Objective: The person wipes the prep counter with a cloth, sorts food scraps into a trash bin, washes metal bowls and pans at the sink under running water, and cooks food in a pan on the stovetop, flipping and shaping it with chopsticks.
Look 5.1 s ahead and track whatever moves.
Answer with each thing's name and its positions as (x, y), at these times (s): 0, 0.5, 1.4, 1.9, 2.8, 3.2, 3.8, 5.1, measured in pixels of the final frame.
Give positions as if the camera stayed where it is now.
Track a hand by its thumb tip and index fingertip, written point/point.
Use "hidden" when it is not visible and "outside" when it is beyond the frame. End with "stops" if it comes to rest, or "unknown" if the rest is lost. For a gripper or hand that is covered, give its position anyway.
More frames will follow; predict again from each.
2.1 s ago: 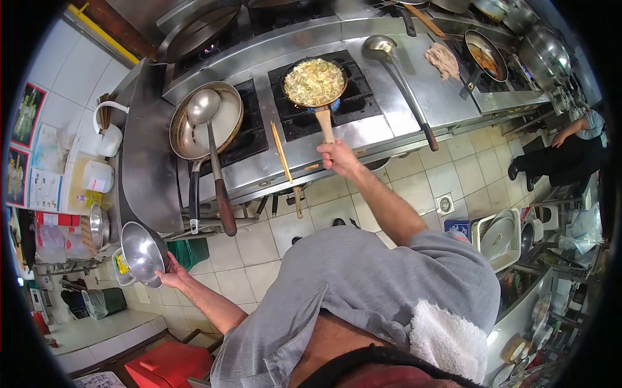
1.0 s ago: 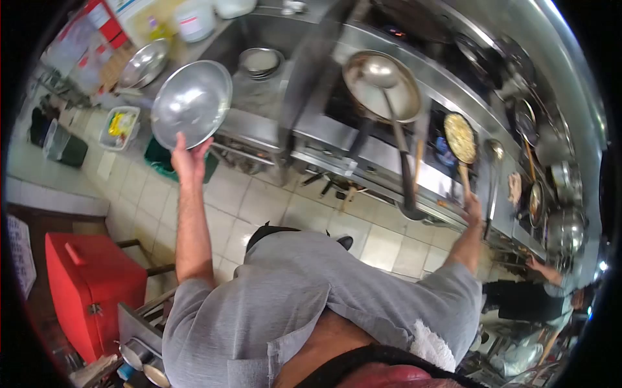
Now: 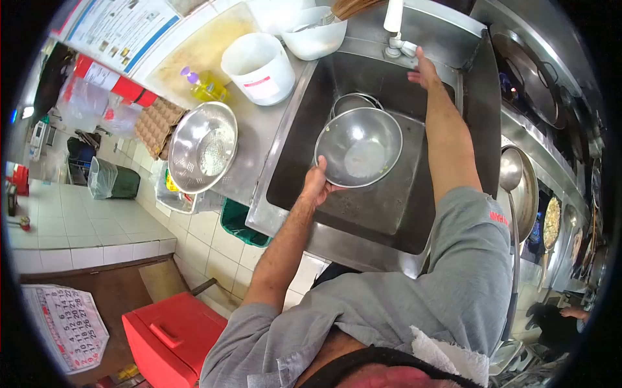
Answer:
steel mixing bowl: (358, 147) (383, 149) (395, 171) stops
perforated steel colander: (203, 146) (203, 146) (222, 157) (333, 131) (366, 137) (371, 125) (366, 150) (390, 118)
green scouring pad: hidden hidden hidden (282, 35) (395, 111) (390, 121) (411, 151) (412, 54)
left hand: (321, 155)/(334, 159) (365, 139)/(360, 138) (210, 192)/(209, 184) (295, 141)/(299, 132) (337, 129)/(336, 127) (349, 123)/(343, 105) (332, 167)/(332, 155) (389, 90)/(389, 83)
right hand: (415, 46)/(417, 57) (398, 51)/(408, 46) (272, 77)/(272, 71) (288, 23)/(292, 11) (367, 125)/(372, 116) (369, 130)/(376, 124) (412, 144)/(403, 138) (411, 44)/(414, 45)

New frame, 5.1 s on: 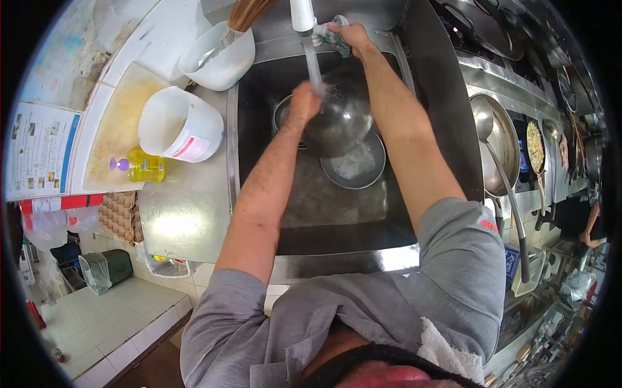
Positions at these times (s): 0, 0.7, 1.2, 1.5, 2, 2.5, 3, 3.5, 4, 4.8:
steel mixing bowl: (353, 160) (354, 167) (355, 172) (337, 154) (327, 169) (319, 120) (351, 121) (316, 130) (288, 152) (322, 175)
perforated steel colander: (336, 114) (363, 86) (268, 176) (218, 220) (185, 236) (185, 236) (185, 236) (185, 236) (185, 236) (208, 225)
green scouring pad: (335, 35) hidden hidden hidden (316, 106) (300, 138) (316, 101) (354, 101) (338, 131) (177, 126)
left hand: (324, 88)/(322, 79) (324, 99)/(321, 93) (242, 154)/(244, 141) (173, 242)/(168, 233) (292, 148)/(265, 117) (286, 125)/(287, 118) (318, 114)/(311, 100) (302, 162)/(299, 150) (272, 176)/(263, 172) (298, 184)/(298, 181)
right hand: (330, 24)/(334, 24) (371, 178)/(381, 176) (371, 148)/(372, 144) (352, 119)/(353, 114) (326, 112)/(311, 106) (307, 141)/(298, 128) (313, 106)/(317, 98) (354, 100)/(357, 95) (334, 122)/(322, 119) (235, 201)/(235, 202)

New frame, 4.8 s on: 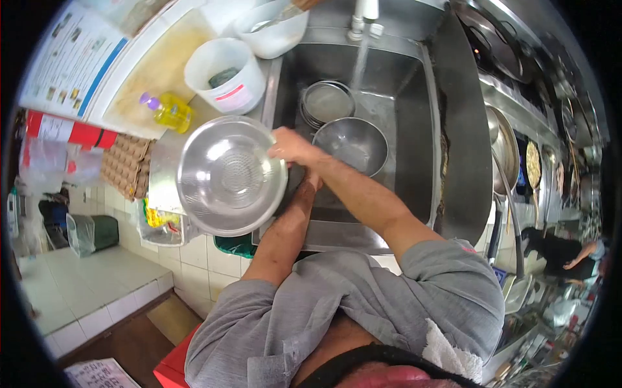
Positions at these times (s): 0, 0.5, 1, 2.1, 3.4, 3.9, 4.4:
steel mixing bowl: (350, 147) (370, 96) (352, 93) (328, 122) (337, 107) stops
perforated steel colander: (232, 176) (448, 89) (394, 118) (385, 88) (319, 63) (355, 101) (352, 103)
left hand: (323, 157)/(321, 155) (346, 96)/(340, 89) (348, 67)/(353, 60) (306, 126)/(306, 117) (291, 39)/(295, 32) (326, 107)/(323, 107) (326, 73)/(322, 65)
right hand: (270, 152)/(268, 155) (449, 122)/(462, 99) (408, 128)/(418, 104) (413, 73)/(414, 64) (357, 122)/(369, 124) (390, 83)/(389, 81) (371, 108)/(364, 105)

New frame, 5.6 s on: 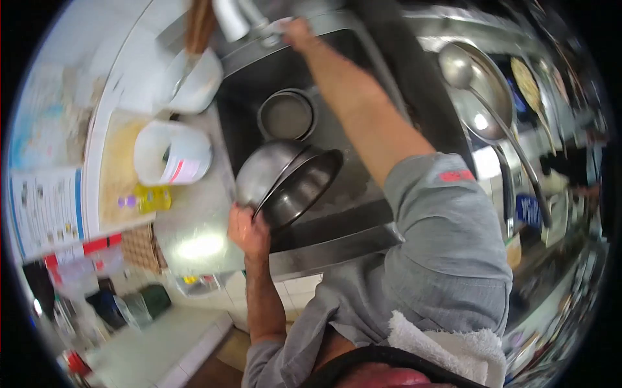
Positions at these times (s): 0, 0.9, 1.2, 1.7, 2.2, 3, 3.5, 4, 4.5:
perforated steel colander: (299, 186) (294, 233) (384, 283) (484, 332) (549, 333) outside outside hidden hidden
white faucet handle: (283, 26) (308, 120) hidden hidden hidden hidden hidden hidden hidden
left hand: (257, 209)/(254, 212) (234, 252)/(228, 246) (332, 311)/(330, 296) (451, 338)/(458, 323) (461, 284)/(457, 280) (500, 259)/(497, 256) (484, 267)/(480, 264) (487, 248)/(482, 244) (538, 183)/(534, 179)
right hand: (274, 26)/(281, 26) (376, 288)/(390, 266) (403, 373)/(421, 321) (466, 349)/(475, 340) (529, 342)/(531, 338) outside outside outside (575, 203)/(573, 193)

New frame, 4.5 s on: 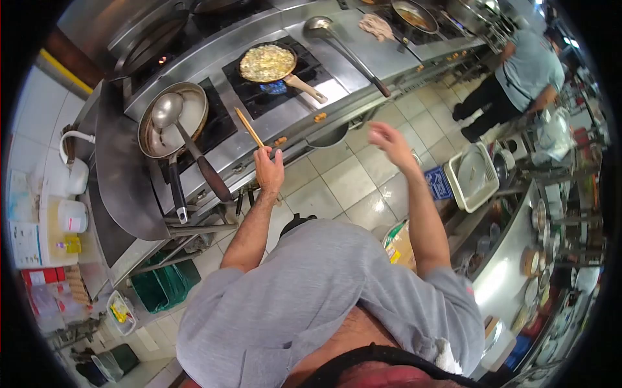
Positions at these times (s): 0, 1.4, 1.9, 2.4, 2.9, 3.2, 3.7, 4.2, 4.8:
small frying pan with wooden handle: (268, 65) (283, 62) (275, 65) (278, 64) (269, 27) outside (271, 66) outside (285, 62)
omelette: (267, 63) (283, 58) (274, 62) (279, 60) (270, 22) outside (271, 62) hidden (289, 58)
wooden chopstick: (250, 130) (250, 135) (243, 149) (250, 165) (246, 169) (242, 167) (250, 190) (247, 178) (289, 199)
wooden chopstick: (252, 129) (252, 135) (244, 150) (254, 164) (250, 168) (245, 166) (254, 189) (251, 176) (292, 197)
left hand: (280, 153)/(270, 151) (264, 146)/(258, 148) (258, 167)/(255, 164) (269, 178)/(264, 178) (261, 185)/(258, 184) (255, 185)/(252, 184) (263, 206)/(260, 206) (261, 197)/(258, 195) (309, 214)/(305, 214)
right hand: (371, 135)/(371, 126) (325, 89)/(326, 88) (336, 78)/(333, 74) (311, 95)/(319, 93) (311, 65)/(320, 65) outside (296, 100)/(310, 99) outside (319, 88)/(330, 88)

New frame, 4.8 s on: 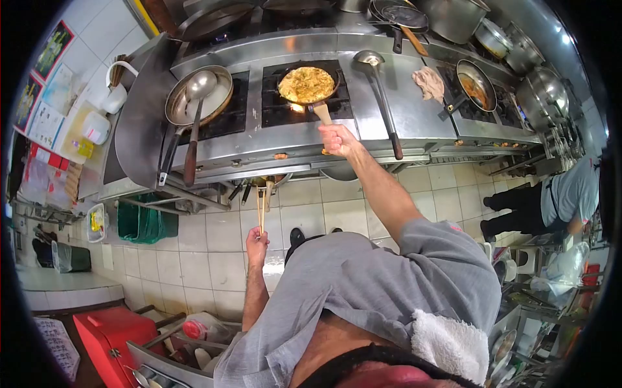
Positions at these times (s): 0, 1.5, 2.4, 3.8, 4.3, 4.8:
omelette: (306, 84) (296, 72) stops
wooden chopstick: (259, 210) (288, 107) (292, 75) (291, 94) (293, 75) (275, 79)
wooden chopstick: (263, 210) (292, 108) (317, 69) (321, 80) (320, 72) (299, 69)
left hand: (266, 232)/(263, 230) (289, 128)/(291, 128) (284, 83)/(285, 84) (279, 102)/(280, 103) (282, 82)/(283, 84) (270, 84)/(270, 85)
right hand: (319, 124)/(330, 128) (290, 128)/(291, 136) (331, 76)/(329, 77) (348, 81)/(335, 80) (338, 78)/(333, 77) (313, 76)/(311, 78)

